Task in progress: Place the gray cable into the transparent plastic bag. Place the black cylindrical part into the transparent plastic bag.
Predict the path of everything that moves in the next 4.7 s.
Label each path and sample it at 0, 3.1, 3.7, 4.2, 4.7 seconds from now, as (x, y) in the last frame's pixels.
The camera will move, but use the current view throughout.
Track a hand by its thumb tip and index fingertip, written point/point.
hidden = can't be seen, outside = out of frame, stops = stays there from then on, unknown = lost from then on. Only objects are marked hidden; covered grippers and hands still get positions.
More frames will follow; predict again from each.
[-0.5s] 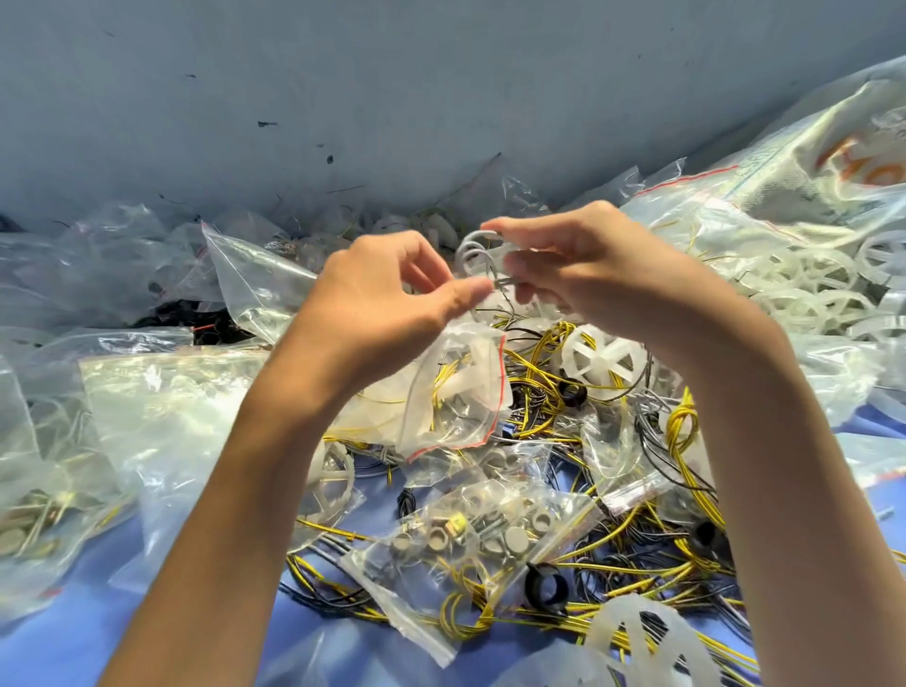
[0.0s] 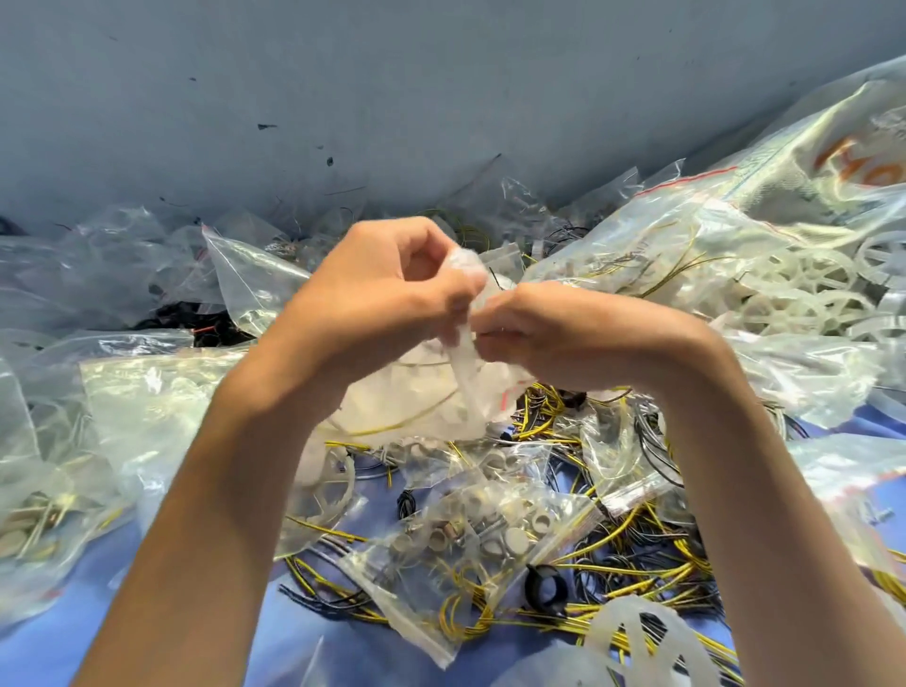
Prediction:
large clear zip bag with white plastic parts: (432, 375) (457, 359) (491, 395) (471, 388) (480, 383)
black cylindrical part: (545, 586) (664, 557) (527, 333) (504, 330) (501, 299)
left hand: (494, 280)/(478, 288) (649, 521)/(616, 502) (546, 327)/(509, 317) (502, 311)/(473, 304) (474, 296)/(492, 266)
right hand: (472, 345)/(494, 368) (500, 274)/(483, 292) (484, 232)/(488, 314) (473, 300)/(463, 313) (482, 321)/(464, 304)

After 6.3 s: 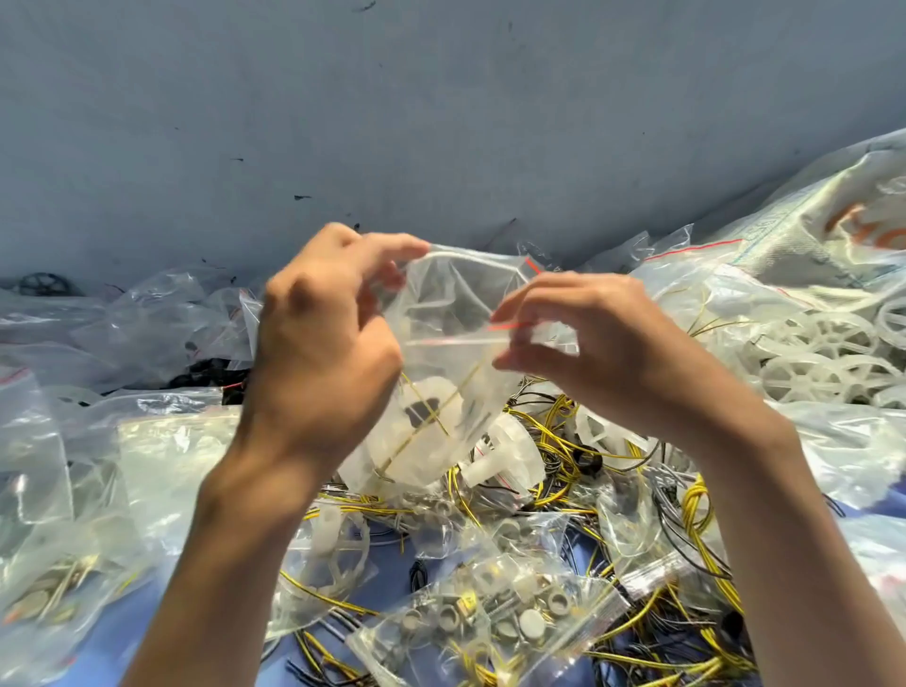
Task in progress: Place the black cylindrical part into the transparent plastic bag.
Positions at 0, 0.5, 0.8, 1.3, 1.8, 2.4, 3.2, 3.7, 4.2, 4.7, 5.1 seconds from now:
large clear zip bag with white plastic parts: (436, 375) (450, 412) (444, 419) (422, 398) (380, 436) (476, 489) (470, 508) (476, 519) (519, 480) (525, 479) (517, 487)
gray cable: hidden (486, 469) (480, 465) (465, 462) hidden hidden hidden hidden hidden hidden hidden
left hand: (348, 311)/(427, 234) (459, 346)/(445, 358) (401, 331)/(395, 348) (339, 265)/(344, 260) (432, 280)/(446, 287) (455, 526)/(440, 441) (432, 525)/(429, 464) (435, 490)/(430, 490) (490, 461)/(470, 463) (447, 522)/(418, 481) (431, 477)/(406, 486)
right hand: (478, 355)/(495, 346) (475, 333)/(497, 328) (509, 354)/(505, 343) (521, 329)/(520, 332) (497, 363)/(490, 356) (521, 387)/(500, 397) (513, 460)/(496, 422) (541, 455)/(501, 415) (582, 357)/(532, 354) (551, 375)/(561, 354) (538, 375)/(545, 356)

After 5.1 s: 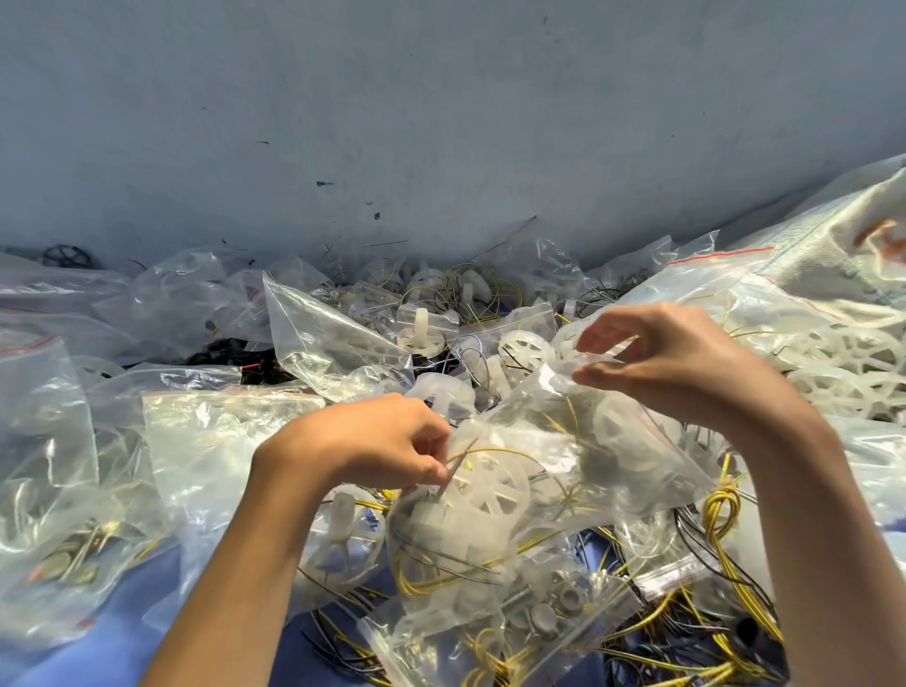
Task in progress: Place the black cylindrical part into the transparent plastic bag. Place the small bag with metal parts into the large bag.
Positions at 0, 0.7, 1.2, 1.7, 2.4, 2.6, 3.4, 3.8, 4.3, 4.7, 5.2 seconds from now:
large clear zip bag with white plastic parts: (538, 482) (535, 430) (498, 436) (533, 407) (485, 470) stops
small clear bag with metal parts: (453, 637) (453, 637) (516, 611) (554, 566) (524, 391) (541, 382) (538, 404) (544, 388) (559, 380) (539, 361) (565, 357)
left hand: (449, 468)/(426, 474) (530, 434)/(505, 432) (508, 556)/(513, 548) (567, 468)/(522, 458) (494, 281)/(473, 307) (517, 298)/(490, 281) (550, 347)/(534, 348) (511, 313)/(506, 333) (537, 357)/(528, 343) (538, 367)/(521, 343) (560, 352)/(524, 327)
right hand: (563, 372)/(571, 354) (559, 359)/(549, 348) (556, 353)/(553, 357) (536, 355)/(535, 366) (515, 369)/(538, 379) (541, 330)/(539, 354) (505, 394)/(526, 389) (528, 374)/(551, 379) (535, 349)/(552, 356) (522, 346)/(542, 344) (516, 372)/(523, 343)

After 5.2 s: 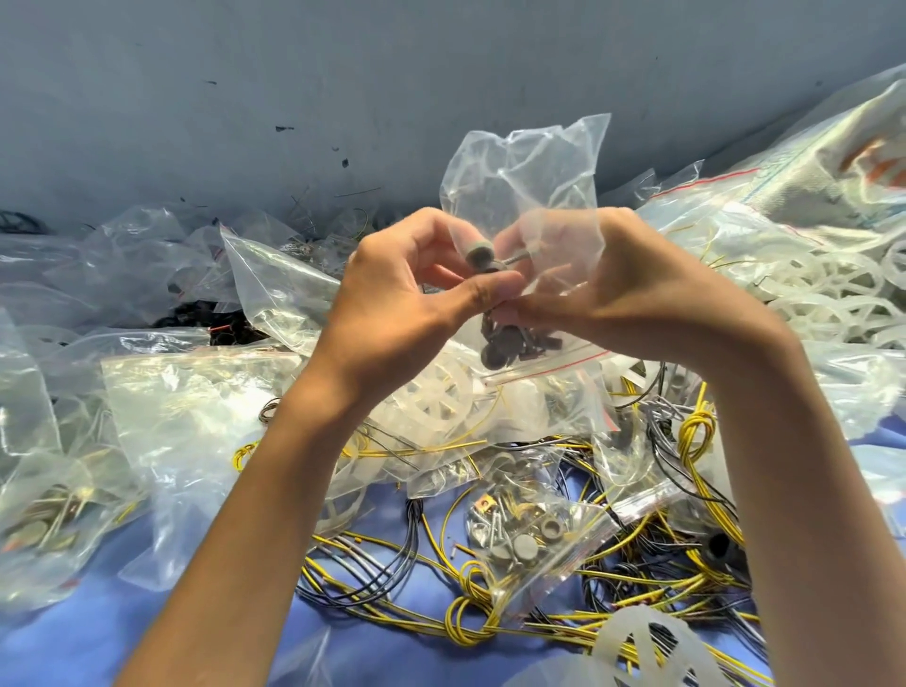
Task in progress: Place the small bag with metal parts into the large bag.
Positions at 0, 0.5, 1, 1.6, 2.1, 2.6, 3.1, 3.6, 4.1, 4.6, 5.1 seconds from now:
large clear zip bag with white plastic parts: (460, 408) (474, 397) (480, 407) (464, 397) (494, 415) (449, 402) (451, 398) (450, 421) (445, 415) (446, 411) (454, 421)
small clear bag with metal parts: (524, 269) (586, 262) (594, 301) (583, 306) (573, 275) (532, 268) (524, 284) (537, 300) (546, 301) (541, 298) (549, 295)
left hand: (530, 280)/(492, 256) (562, 398)/(549, 323) (479, 392)/(574, 347) (524, 424)/(603, 375) (516, 363)/(523, 362) (506, 230)/(503, 288) (455, 220)/(517, 245) (488, 210)/(506, 266) (534, 241)/(479, 290) (508, 240)/(506, 252) (529, 270)/(536, 274)
right hand: (485, 306)/(492, 275) (562, 270)/(576, 279) (586, 301)/(596, 324) (571, 303)/(581, 327) (551, 260)/(552, 283) (518, 228)/(505, 252) (526, 229)/(499, 263) (536, 256)/(499, 270) (541, 194)/(503, 261) (530, 255)/(505, 266) (531, 235)/(508, 257)

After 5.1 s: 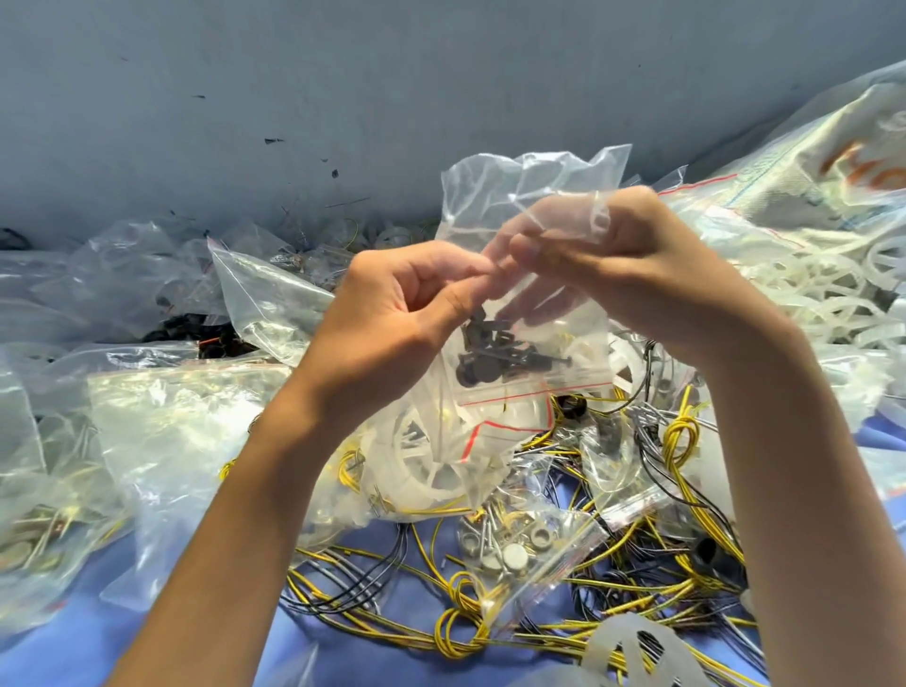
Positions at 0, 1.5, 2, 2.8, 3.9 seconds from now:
small clear bag with metal parts: (527, 305) (513, 331) (509, 319) (495, 281) (487, 281)
left hand: (507, 281)/(514, 284) (412, 224)/(480, 269) (488, 297)/(494, 346) (491, 277)/(477, 318) (501, 305)/(512, 335)
right hand: (507, 247)/(487, 268) (557, 294)/(486, 281) (574, 279)/(475, 264) (501, 272)/(468, 216) (492, 254)/(469, 226)

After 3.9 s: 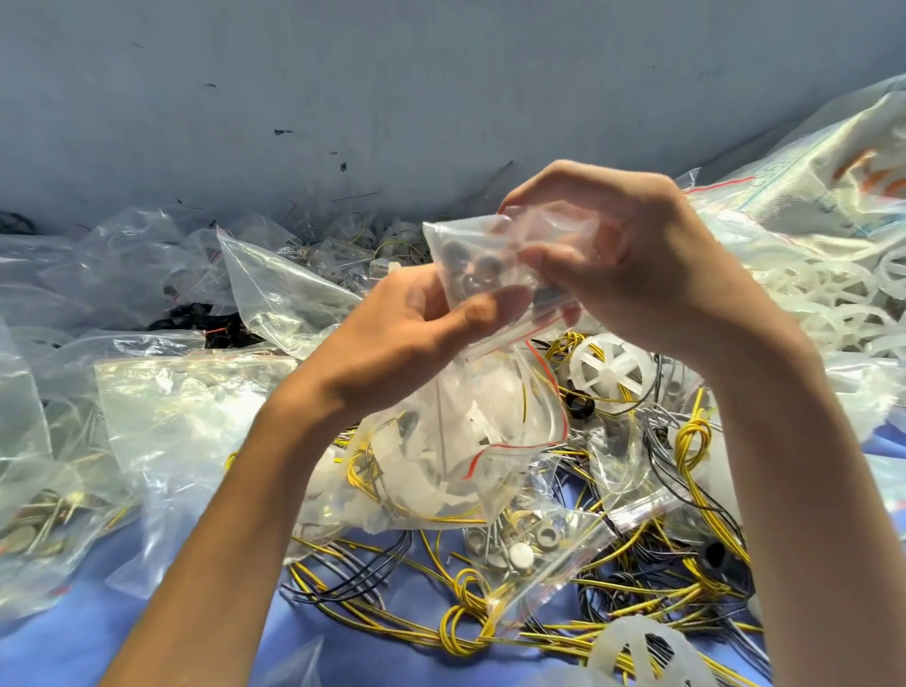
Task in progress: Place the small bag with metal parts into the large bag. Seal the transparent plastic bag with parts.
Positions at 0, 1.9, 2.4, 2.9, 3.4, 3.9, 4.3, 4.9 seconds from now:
large clear zip bag with white plastic parts: (446, 436) (479, 426) (461, 423) (473, 377) (511, 467) (512, 473) (482, 420) (443, 347)
black cylindrical part: hidden (408, 450) (392, 456) (374, 462) (456, 603) (456, 611) (421, 564) hidden
small clear bag with metal parts: (507, 276) (500, 440) (476, 444) (494, 412) (533, 488) (522, 477) (482, 445) (453, 403)
left hand: (520, 301)/(532, 332) (467, 323)/(489, 307) (439, 360)/(426, 393) (397, 348)/(368, 384) (458, 256)/(465, 248) (430, 322)/(424, 361) (381, 233)/(381, 253) (268, 156)/(266, 155)
right hand: (511, 249)/(492, 219) (498, 355)/(495, 347) (528, 293)/(488, 338) (569, 201)/(567, 253) (538, 266)/(537, 303) (548, 337)/(552, 336) (573, 266)/(580, 267) (587, 198)/(593, 183)

